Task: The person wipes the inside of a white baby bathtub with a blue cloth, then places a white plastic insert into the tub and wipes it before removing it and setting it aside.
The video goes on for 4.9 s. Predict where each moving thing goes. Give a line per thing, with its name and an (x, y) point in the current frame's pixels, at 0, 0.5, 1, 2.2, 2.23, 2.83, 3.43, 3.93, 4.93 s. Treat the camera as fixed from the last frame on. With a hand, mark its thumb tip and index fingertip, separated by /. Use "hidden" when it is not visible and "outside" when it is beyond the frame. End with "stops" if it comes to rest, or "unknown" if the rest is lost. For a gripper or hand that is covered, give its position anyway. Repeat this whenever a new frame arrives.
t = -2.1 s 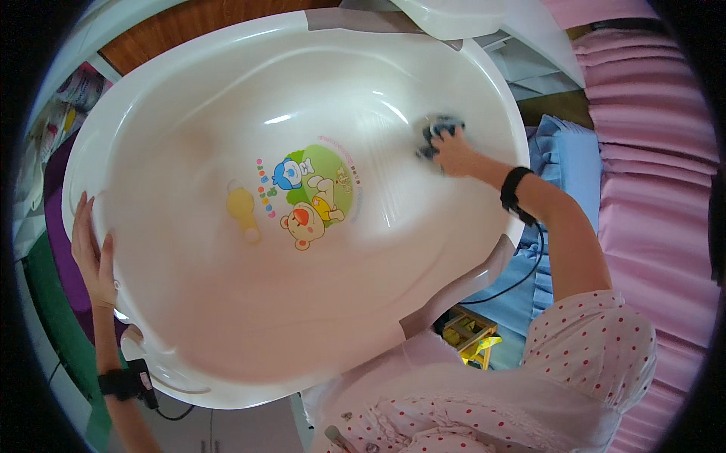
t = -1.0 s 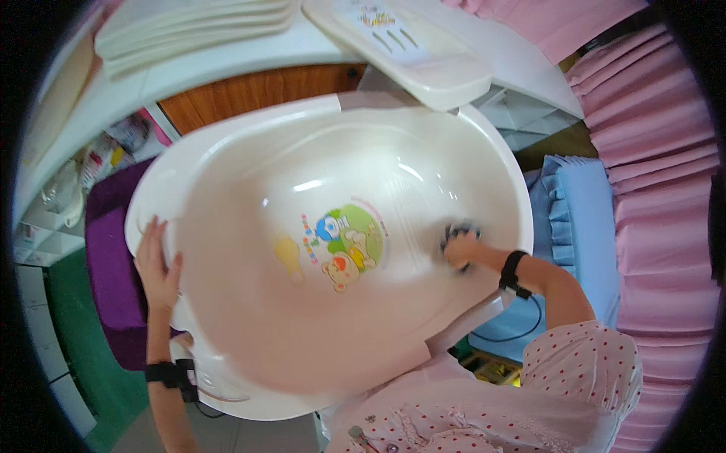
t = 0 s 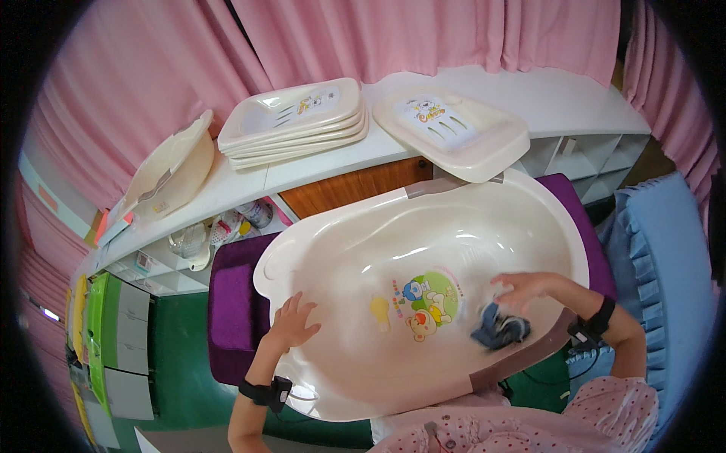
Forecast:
blue cloth: (500, 328) (500, 328) (500, 328) (495, 309) (497, 310) (516, 306) (431, 251) (445, 266) (311, 263)
white plastic bath insert: (451, 130) (451, 136) (442, 200) (388, 314) (388, 314) (391, 313) (383, 311) (383, 317) (381, 318)
left hand: (316, 329)/(312, 306) (317, 340)/(313, 325) (350, 265)/(352, 269) (255, 333)/(254, 330) (259, 332)/(258, 329) (301, 336)/(286, 323) (302, 332)/(287, 323) (300, 333)/(285, 326) (294, 326)/(282, 320)
right hand: (494, 285)/(491, 267) (485, 161)/(480, 167) (436, 284)/(428, 289) (498, 314)/(483, 300) (499, 316)/(485, 304) (520, 300)/(521, 299) (458, 279)/(445, 267) (454, 303)/(440, 297) (338, 291)/(315, 291)

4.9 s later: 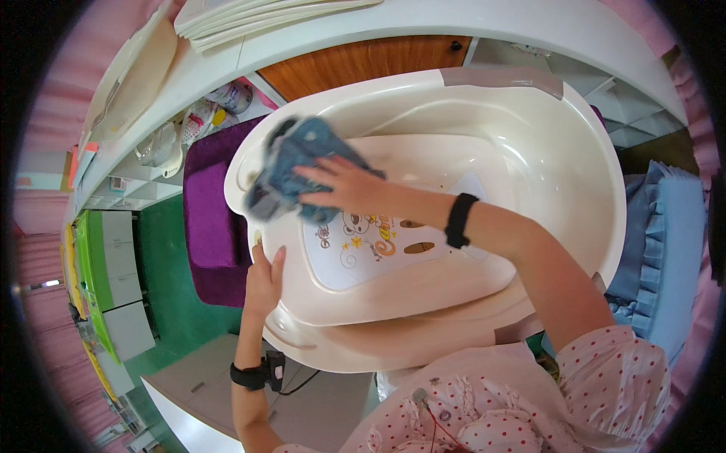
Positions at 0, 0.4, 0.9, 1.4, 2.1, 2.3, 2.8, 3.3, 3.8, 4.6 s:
blue cloth: (304, 168) (460, 157) (467, 245) (263, 239) (542, 215) (528, 224) stops
white plastic bath insert: (391, 232) (394, 227) (390, 227) (384, 230) (396, 222) (403, 251) (255, 314) (68, 73) (475, 26) (254, 72)
left hand: (282, 251)/(265, 241) (282, 249)/(269, 243) (281, 250)/(263, 239) (269, 259)/(269, 251) (298, 256)/(269, 242) (288, 273)/(270, 258) outside/(111, 386) (340, 378)/(203, 405) (379, 314)/(361, 219) (221, 204)/(216, 160)
right hand: (338, 197)/(307, 199) (473, 184)/(461, 175) (449, 283)/(446, 269) (291, 247)/(267, 242) (538, 239)/(541, 220) (499, 220)/(498, 195) (510, 199)/(499, 198) (405, 95)/(337, 121) (476, 115)/(460, 113) (594, 178)/(541, 151)

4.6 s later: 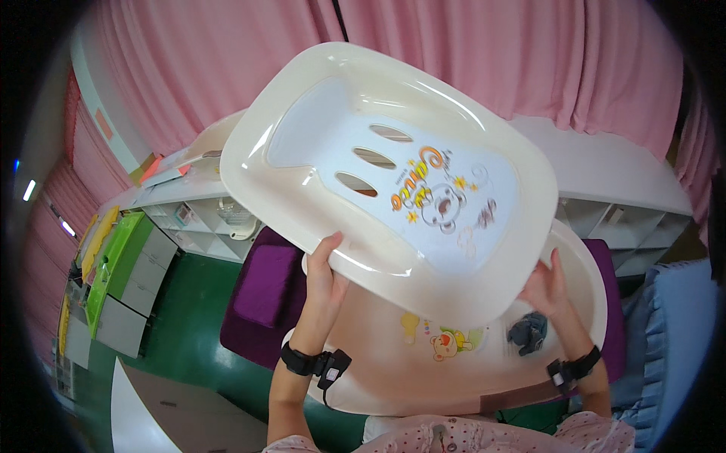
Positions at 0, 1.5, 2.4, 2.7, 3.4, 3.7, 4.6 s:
blue cloth: (528, 333) (528, 333) (522, 333) (506, 325) (391, 366) (391, 358) (594, 313)
white plastic bath insert: (389, 181) (378, 114) (363, 116) stops
stack of white baby bathtubs: (454, 328) (454, 328) (454, 328) (454, 328) (454, 328) (454, 328) (447, 308)
left hand: (335, 234)/(333, 218) (341, 317)/(321, 286) (330, 305)/(313, 282) (302, 314)/(299, 304) unknown
right hand: (538, 255)/(507, 249) (412, 141)/(423, 125) (533, 354)/(529, 321) (520, 344)/(507, 335) (420, 373)/(403, 374) (411, 374)/(406, 371) (597, 307)/(606, 321)

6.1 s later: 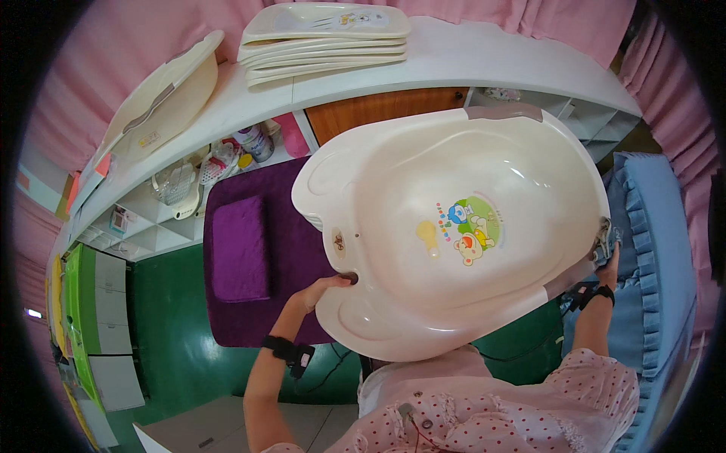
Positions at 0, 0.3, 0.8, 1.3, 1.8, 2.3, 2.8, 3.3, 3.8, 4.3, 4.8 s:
blue cloth: (604, 243) (604, 243) (512, 269) (406, 268) (387, 278) (360, 296) (262, 300) (273, 312) stops
stack of white baby bathtubs: (451, 229) (450, 228) (409, 235) (409, 235) (409, 235) (409, 235) (409, 235) (409, 235) (409, 235) (440, 244) (442, 242)
left hand: (348, 283)/(358, 282) (353, 285)/(361, 282) (266, 338)/(274, 332) (220, 364)/(229, 362) (181, 321)/(189, 318) (164, 310)/(170, 308) (157, 316)/(163, 315) (190, 283)/(198, 279) (257, 272)/(269, 269) (263, 260)/(273, 260) (269, 257)/(276, 256)
right hand: (614, 241)/(601, 239) (617, 244)/(605, 242) (513, 275)/(512, 253) (406, 295)/(416, 265) (370, 296)/(375, 275) (334, 310)/(337, 291) (250, 304)/(272, 297) (386, 359)/(407, 356) (438, 331)/(446, 330) (436, 314)/(455, 339) (436, 323)/(450, 338)

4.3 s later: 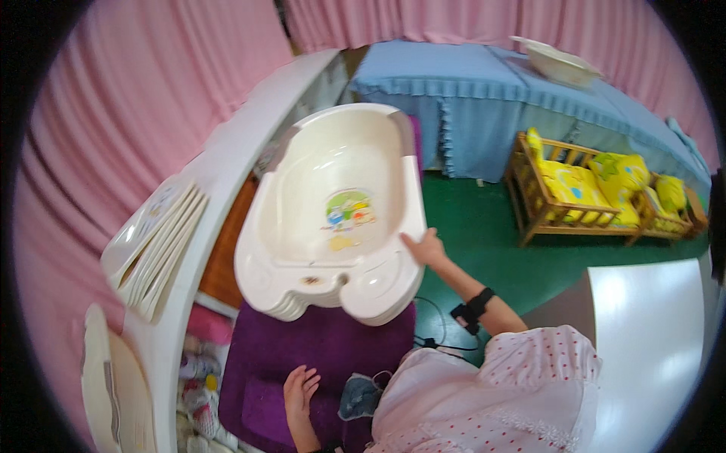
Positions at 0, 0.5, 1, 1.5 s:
stack of white baby bathtubs: (335, 213) (333, 209) (313, 228) (318, 242)
left hand: (297, 374)/(302, 369) (296, 367)/(299, 364) (301, 389)/(303, 385) (368, 400)/(350, 385)
right hand: (391, 239)/(420, 235) (397, 240)/(416, 236) (411, 231)/(425, 238) (415, 225)/(429, 229)

